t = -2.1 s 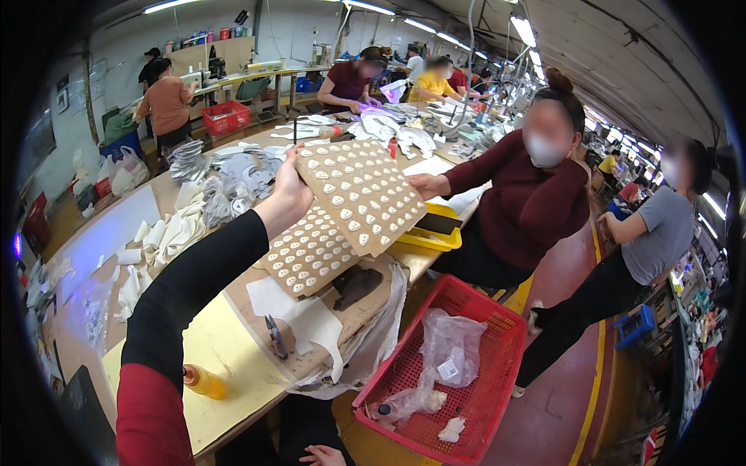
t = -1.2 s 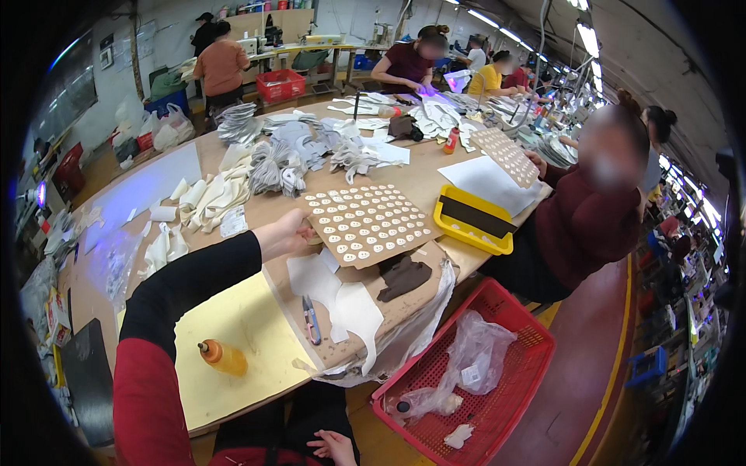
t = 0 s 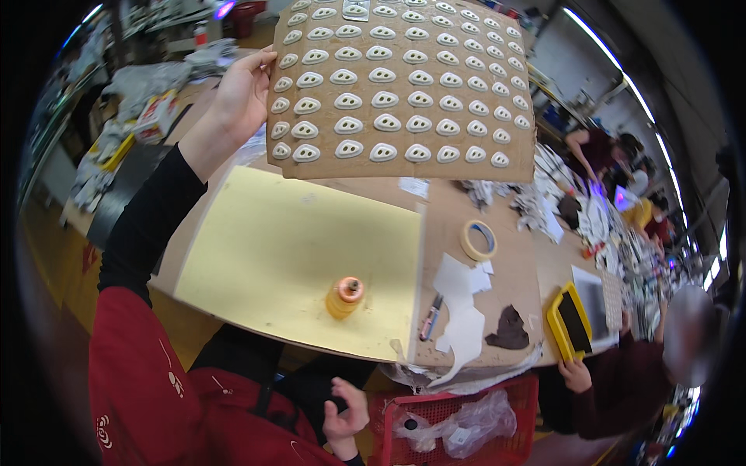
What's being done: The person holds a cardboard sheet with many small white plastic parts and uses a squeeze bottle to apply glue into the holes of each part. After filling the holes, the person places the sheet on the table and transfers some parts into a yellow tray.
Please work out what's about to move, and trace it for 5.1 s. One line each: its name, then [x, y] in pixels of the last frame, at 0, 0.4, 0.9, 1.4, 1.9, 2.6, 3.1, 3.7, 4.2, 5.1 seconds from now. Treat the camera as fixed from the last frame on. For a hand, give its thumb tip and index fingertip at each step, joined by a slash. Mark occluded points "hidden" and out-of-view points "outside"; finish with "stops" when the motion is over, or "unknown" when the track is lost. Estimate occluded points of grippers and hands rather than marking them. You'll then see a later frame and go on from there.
cardboard sheet with white plastic parts: [399, 89] [286, 168] [292, 232] stops
orange squeeze bottle: [344, 298] [344, 298] [386, 368] [407, 418] [403, 402] [402, 390] [396, 376] [395, 375] [421, 415] [373, 312]
left hand: [271, 56]/[289, 48] [182, 146]/[201, 137] [210, 201]/[209, 179] [370, 372]/[373, 362] [367, 367]/[375, 360] [369, 375]/[381, 362] [372, 375]/[380, 366] [375, 381]/[388, 365] [364, 381]/[375, 363] [376, 337]/[387, 295]
right hand: [326, 397]/[341, 386] [328, 326]/[381, 301] [361, 371]/[397, 359] [393, 424]/[417, 419] [390, 411]/[412, 399] [417, 394]/[415, 383] [416, 375]/[412, 364] [418, 373]/[414, 364] [437, 418]/[433, 402] [464, 254]/[469, 245]

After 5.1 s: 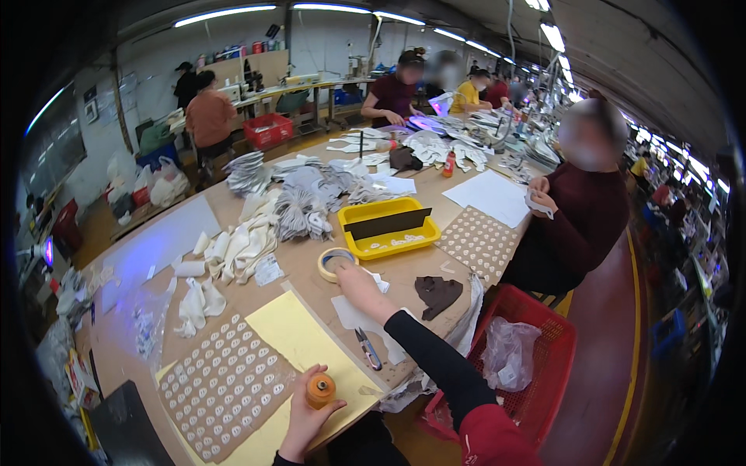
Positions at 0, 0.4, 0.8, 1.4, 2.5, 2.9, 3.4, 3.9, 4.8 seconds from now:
orange squeeze bottle: [319, 390] [319, 397] [321, 402] [342, 418] [399, 444] [379, 417] [403, 403] [320, 361] [325, 373]
roll of masking tape: [337, 264] [447, 198] [444, 207] hidden hidden hidden hidden hidden hidden
yellow plastic tray: [388, 227] [388, 227] [388, 227] [388, 227] [388, 227] [388, 227] [388, 227] [388, 227] [355, 240]
left hand: [344, 401]/[318, 369] [344, 408]/[319, 379] [337, 411]/[327, 390] [366, 429]/[344, 395] [215, 448]/[190, 431] [202, 445]/[187, 430] [173, 436]/[177, 425] [174, 434]/[173, 428] [181, 431]/[183, 424]
right hand: [346, 282]/[343, 272] [444, 219]/[446, 210] [454, 202]/[458, 193] [364, 439]/[357, 385] [450, 450]/[418, 391] [417, 411]/[390, 368] [398, 409]/[412, 368] [316, 373]/[328, 341] [361, 280]/[350, 272]

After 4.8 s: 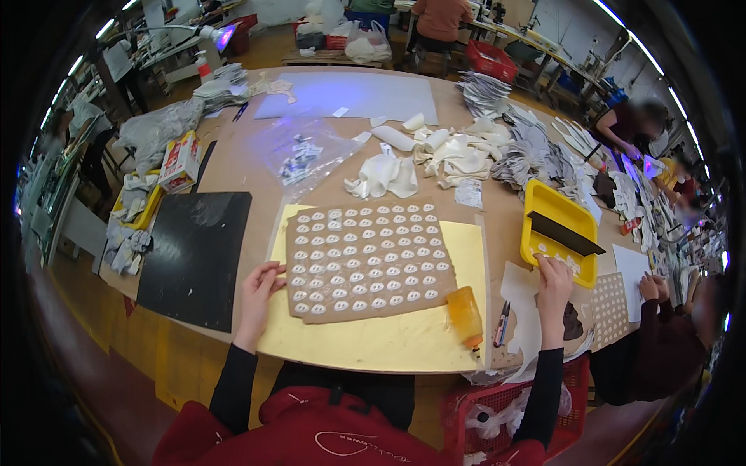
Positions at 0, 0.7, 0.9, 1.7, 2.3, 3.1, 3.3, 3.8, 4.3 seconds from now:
yellow plastic tray: [559, 234] [532, 251] stops
long black strip: [565, 234] [565, 234] [565, 234] [565, 234] [565, 234] [565, 234] [565, 234] [533, 252] [605, 254]
left hand: [272, 271]/[278, 265] [271, 276]/[279, 264] [268, 275]/[276, 264] [259, 273]/[263, 265] [256, 270]/[263, 261] stops
right hand: [544, 270]/[543, 257] [498, 328]/[502, 319] [467, 347]/[467, 339] [517, 270]/[519, 265] [520, 266]/[521, 261] [524, 271]/[528, 266] [522, 279]/[526, 274] [549, 249]/[553, 235] [609, 260]/[617, 250]

